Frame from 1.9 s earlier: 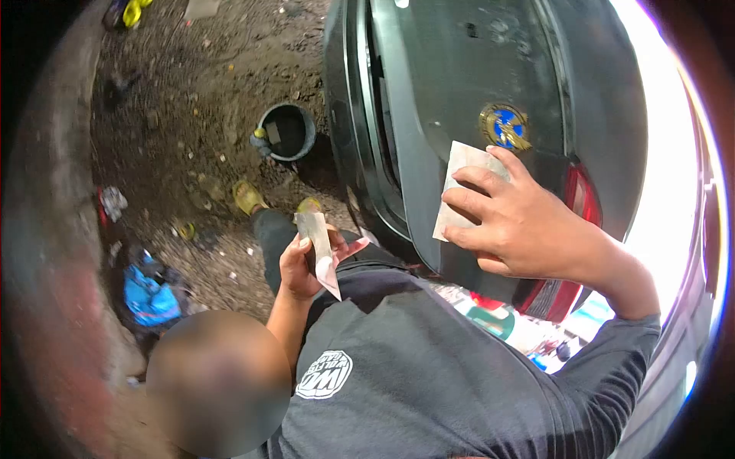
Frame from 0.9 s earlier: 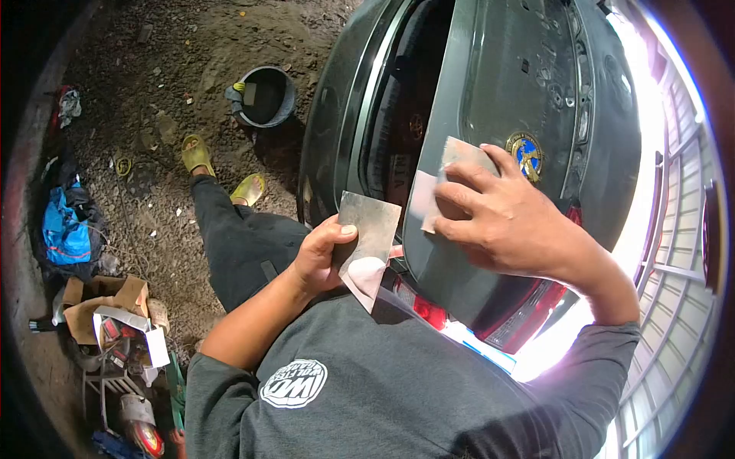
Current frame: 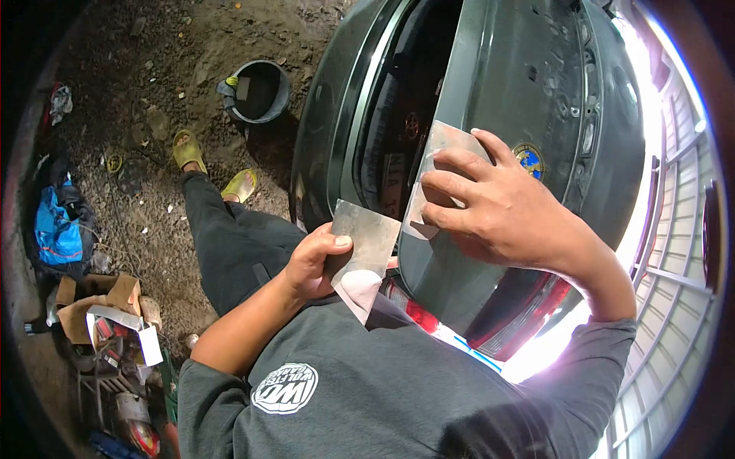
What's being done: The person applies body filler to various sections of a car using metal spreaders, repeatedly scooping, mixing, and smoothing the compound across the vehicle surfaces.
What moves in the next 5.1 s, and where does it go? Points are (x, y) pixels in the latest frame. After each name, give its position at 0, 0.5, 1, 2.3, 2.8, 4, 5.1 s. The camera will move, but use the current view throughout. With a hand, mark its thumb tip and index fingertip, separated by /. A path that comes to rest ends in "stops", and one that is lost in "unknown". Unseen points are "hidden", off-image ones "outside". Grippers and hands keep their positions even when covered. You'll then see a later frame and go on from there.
plain rectangular metal spreader: (446, 179) (470, 173) (483, 150) (474, 101) (484, 108) (490, 175) (480, 208)
right hand: (462, 228)/(438, 211) (484, 233)/(460, 207) (496, 211)/(474, 179) (498, 149)/(472, 124) (495, 149)/(468, 127) (498, 233)/(478, 205) (485, 260)/(460, 240)

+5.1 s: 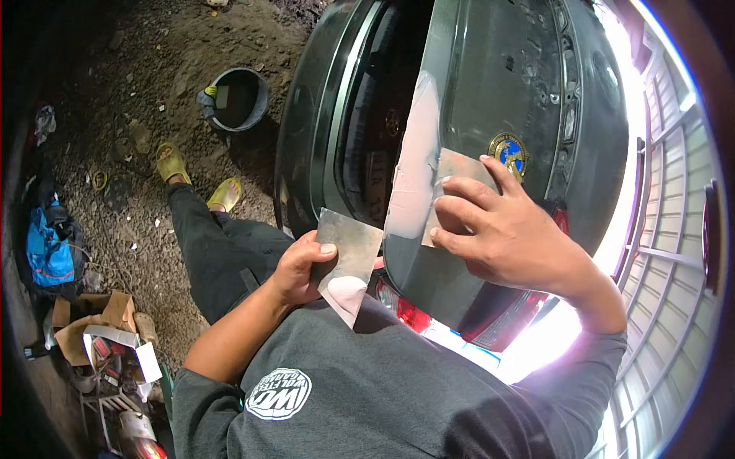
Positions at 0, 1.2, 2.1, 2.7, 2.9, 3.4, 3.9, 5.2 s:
metal spreader with a blob of pink filler: (347, 263) (351, 262) (352, 260) (351, 257) (349, 256) (349, 252) (350, 255) (119, 162)
plain rectangular metal spreader: (461, 201) (432, 175) (438, 153) (470, 155) (464, 126) (449, 86) (476, 103) (244, 310)
left hand: (331, 248)/(366, 229) (332, 245)/(368, 229) (335, 245)/(369, 232) (333, 242)/(369, 231) (333, 241)/(368, 230) (336, 239)/(366, 225) (334, 239)/(372, 228) (83, 114)/(149, 79)
right hand: (470, 253)/(443, 234) (448, 223)/(425, 207) (455, 206)/(430, 179) (486, 212)/(467, 184) (481, 188)/(456, 155) (475, 136)/(446, 110) (498, 155)/(477, 127) (235, 338)/(240, 295)

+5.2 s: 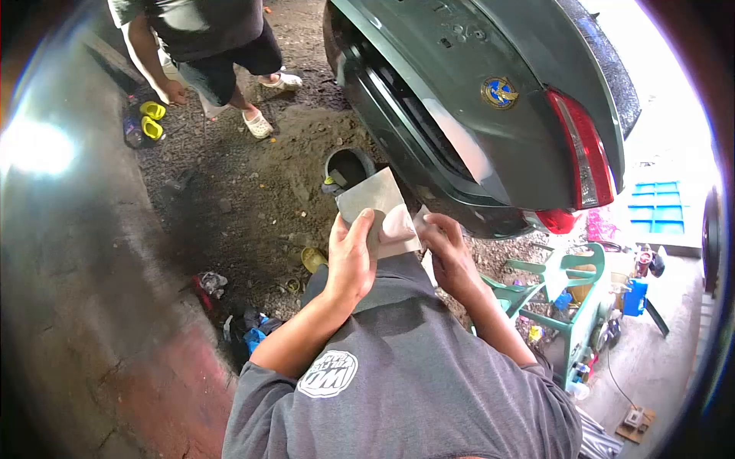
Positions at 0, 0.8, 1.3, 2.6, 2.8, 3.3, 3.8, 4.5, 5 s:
metal spreader with a blob of pink filler: (378, 213) (295, 240) (287, 245) (336, 198) (351, 193) (344, 217) (349, 196) (332, 190) (321, 223)
plain rectangular metal spreader: (425, 239) (379, 80) hidden (422, 211) (405, 228) (419, 200) (376, 217) (380, 215) (392, 198)
left hand: (368, 210)/(368, 199) (283, 243)/(284, 233) (275, 248)/(279, 238) (314, 192)/(322, 183) (334, 188)/(343, 179) (334, 214)/(341, 197) (343, 191)/(342, 180) (321, 186)/(327, 178) (313, 214)/(319, 201)
right hand: (429, 254)/(419, 231) (385, 71)/(375, 65) (407, 104)/(405, 102) (442, 239)/(445, 218) (401, 257)/(397, 225) (426, 231)/(409, 204) (380, 254)/(365, 238) (372, 248)/(358, 231) (404, 190)/(404, 172)

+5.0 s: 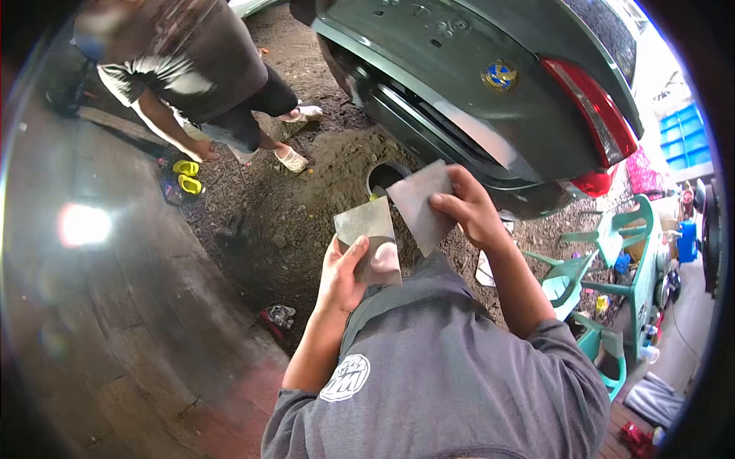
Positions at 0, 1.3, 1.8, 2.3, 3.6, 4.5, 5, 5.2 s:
metal spreader with a blob of pink filler: (369, 241) (373, 226) (303, 226) (292, 158) (355, 50) (299, 54) (296, 0) outside
plain rectangular metal spreader: (425, 205) (445, 204) (396, 208) (367, 140) (451, 49) (365, 84) (343, 71) outside
left hand: (360, 235)/(363, 222) (360, 222)/(363, 210) (282, 231)/(283, 217) (284, 166)/(272, 160) (347, 42)/(356, 43) (294, 47)/(309, 50) outside outside
right hand: (432, 196)/(431, 179) (447, 222)/(454, 204) (404, 236)/(388, 219) (374, 182)/(347, 160) (466, 52)/(453, 46) (400, 99)/(391, 72) (331, 76)/(370, 70) outside

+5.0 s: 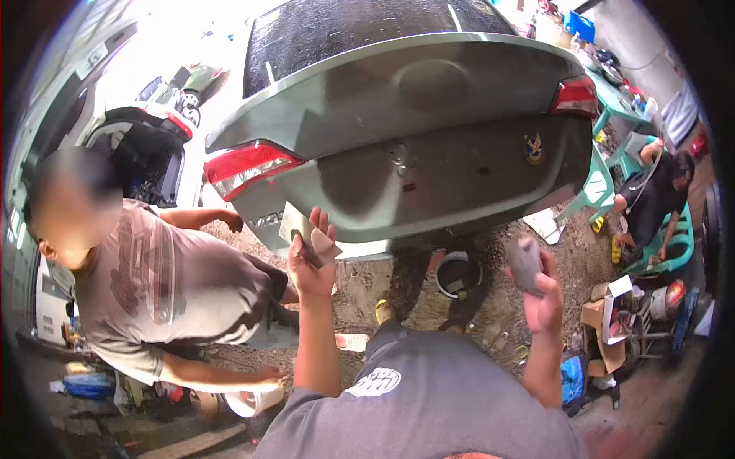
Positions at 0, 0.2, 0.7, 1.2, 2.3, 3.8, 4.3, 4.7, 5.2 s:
metal spreader with a blob of pink filler: (308, 234) (298, 207) (289, 198) (286, 199) (282, 196) (356, 214) (358, 222) (325, 227) (286, 199)
plain rectangular metal spreader: (524, 265) (413, 197) (334, 132) (348, 152) (366, 143) (369, 240) (418, 255) (444, 259) (322, 135)
left hand: (295, 237)/(304, 214) (284, 206)/(295, 183) (273, 194)/(292, 168) (271, 195)/(295, 167) (269, 190)/(292, 160) (350, 213)/(360, 203) (353, 233)/(347, 208) (307, 231)/(312, 217) (270, 192)/(291, 170)
right hand: (541, 279)/(533, 243) (405, 231)/(406, 196) (321, 156)/(319, 139) (337, 179)/(332, 156) (348, 165)/(348, 143) (360, 282)/(355, 251) (399, 298)/(391, 269) (425, 286)/(426, 260) (314, 165)/(305, 143)

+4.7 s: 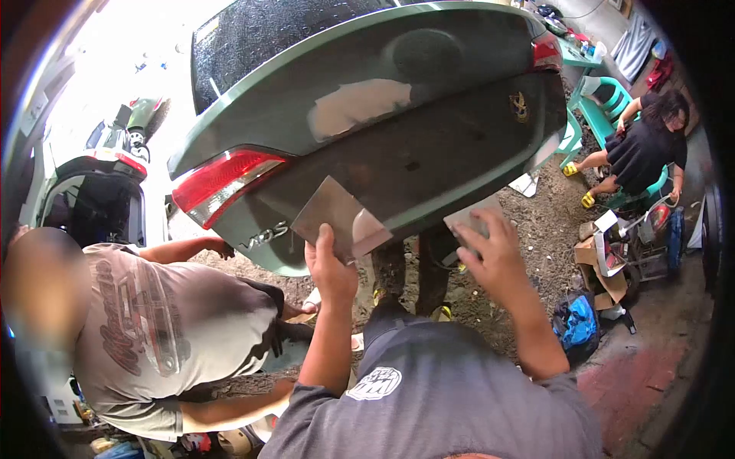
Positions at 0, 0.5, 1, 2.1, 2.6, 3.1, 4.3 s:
metal spreader with a blob of pink filler: (340, 220) (286, 201) (275, 195) (274, 195) (274, 195) (276, 202) (279, 202)
plain rectangular metal spreader: (475, 224) (324, 115) (314, 110) (313, 110) (338, 126) (327, 88) (327, 85)
left hand: (323, 229)/(322, 214) (267, 196)/(281, 168) (258, 191)/(280, 161) (256, 188)/(282, 159) (258, 190)/(279, 157) (261, 196)/(288, 160) (264, 196)/(288, 160)
right hand: (463, 255)/(459, 229) (319, 151)/(304, 129) (312, 143)/(298, 123) (309, 145)/(298, 123) (333, 163)/(322, 134) (318, 119)/(316, 98) (319, 115)/(323, 91)

